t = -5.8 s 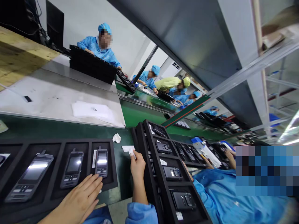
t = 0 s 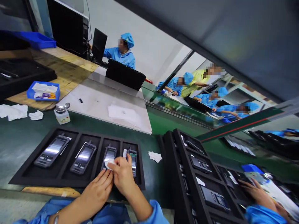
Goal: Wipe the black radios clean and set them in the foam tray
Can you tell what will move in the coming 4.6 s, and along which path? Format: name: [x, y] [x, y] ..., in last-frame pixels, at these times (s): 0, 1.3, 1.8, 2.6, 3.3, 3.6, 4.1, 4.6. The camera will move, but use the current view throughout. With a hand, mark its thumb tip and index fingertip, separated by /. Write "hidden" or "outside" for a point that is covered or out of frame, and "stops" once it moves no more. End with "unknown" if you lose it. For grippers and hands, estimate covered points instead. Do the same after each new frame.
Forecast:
crumpled white wipe: [109, 164] [105, 160] [104, 160] [80, 153] [54, 156] [41, 158] [54, 111] [61, 141]
left hand: [110, 188]/[114, 180] [110, 189]/[115, 178] [84, 187]/[94, 176] [76, 182]/[83, 172] [43, 178]/[47, 164] [41, 177]/[49, 164] [36, 177]/[48, 165] [40, 176]/[50, 164]
right hand: [113, 162]/[106, 160] [111, 160]/[107, 154] [110, 155]/[104, 153] [83, 157]/[77, 155] unknown

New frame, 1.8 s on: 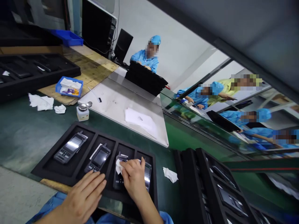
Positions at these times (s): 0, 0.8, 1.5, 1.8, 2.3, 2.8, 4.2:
crumpled white wipe: [119, 166] [96, 153] [72, 152] [61, 152] [78, 106] [80, 138] [61, 153]
left hand: [97, 192]/[108, 183] [90, 185]/[98, 176] [60, 172]/[65, 159] [58, 171]/[67, 159] [55, 169]/[66, 160] [58, 170]/[68, 159] [58, 168]/[68, 159]
right hand: [125, 162]/[120, 159] [99, 158]/[93, 156] unknown

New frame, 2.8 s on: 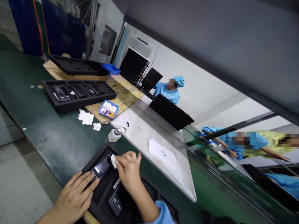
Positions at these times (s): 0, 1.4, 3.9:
crumpled white wipe: [114, 161] [95, 171] hidden
black foam tray: [126, 196] [126, 196] [142, 185]
left hand: [90, 190]/[100, 181] [90, 188]/[100, 181] [109, 159]/[108, 153]
right hand: [118, 158]/[114, 154] [105, 168]/[101, 164] outside

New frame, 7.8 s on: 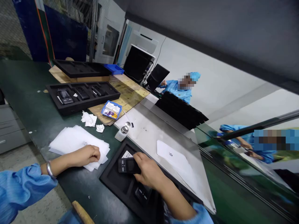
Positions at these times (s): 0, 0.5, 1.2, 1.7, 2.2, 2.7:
black radio: [129, 166] [124, 171] [114, 171] [114, 173] [110, 173] [114, 174]
translucent white bag: hidden hidden [96, 156] [92, 155] [100, 162] [107, 172]
left hand: [98, 158]/[97, 163] [101, 163]/[102, 164] [100, 158]/[104, 157] [98, 160]/[102, 160] [101, 167]/[105, 170] [104, 172]/[119, 158]
right hand: [138, 173]/[132, 159] [125, 181]/[131, 167] [110, 178]/[119, 167] [111, 182]/[121, 171] [106, 183]/[116, 162] [106, 186]/[116, 155]

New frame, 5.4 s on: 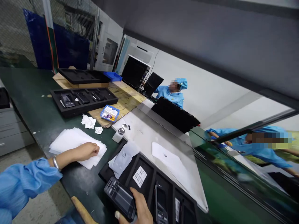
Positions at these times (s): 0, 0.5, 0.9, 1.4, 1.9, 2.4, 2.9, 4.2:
black radio: [121, 198] [121, 173] [113, 161] [116, 163] [112, 164] [111, 169] [116, 167] [157, 183]
translucent white bag: hidden hidden hidden hidden [94, 155] [101, 163] [108, 164] [136, 163]
left hand: [96, 154]/[95, 156] [98, 150]/[98, 154] [96, 155]/[97, 158] [100, 153]/[99, 157] [100, 154]/[101, 157] [103, 164]/[106, 169] [108, 167]/[120, 149] [148, 178]/[143, 150]
right hand: [122, 210]/[130, 188] [120, 181]/[131, 169] [113, 169]/[123, 158] [116, 171]/[125, 161] [109, 174]/[118, 162] [105, 179]/[114, 157] [105, 180]/[118, 151] [166, 180]/[162, 181]

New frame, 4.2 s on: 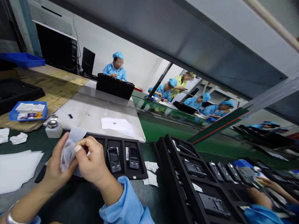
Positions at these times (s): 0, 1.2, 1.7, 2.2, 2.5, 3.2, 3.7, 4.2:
black radio: [114, 159] [120, 180] [96, 178] [71, 177] [56, 176] [48, 186] [45, 181] [44, 184]
translucent white bag: [71, 149] [93, 153] stops
translucent white bag: hidden hidden hidden [8, 179] [10, 181] outside outside outside
left hand: [78, 155]/[65, 134] [116, 186]/[127, 154] [26, 170]/[28, 172] [17, 175]/[20, 181] [15, 181]/[23, 182] [21, 199]/[32, 175] [44, 183]/[31, 162] [48, 185]/[30, 164]
right hand: [77, 148]/[76, 150] [122, 187]/[130, 165] unknown

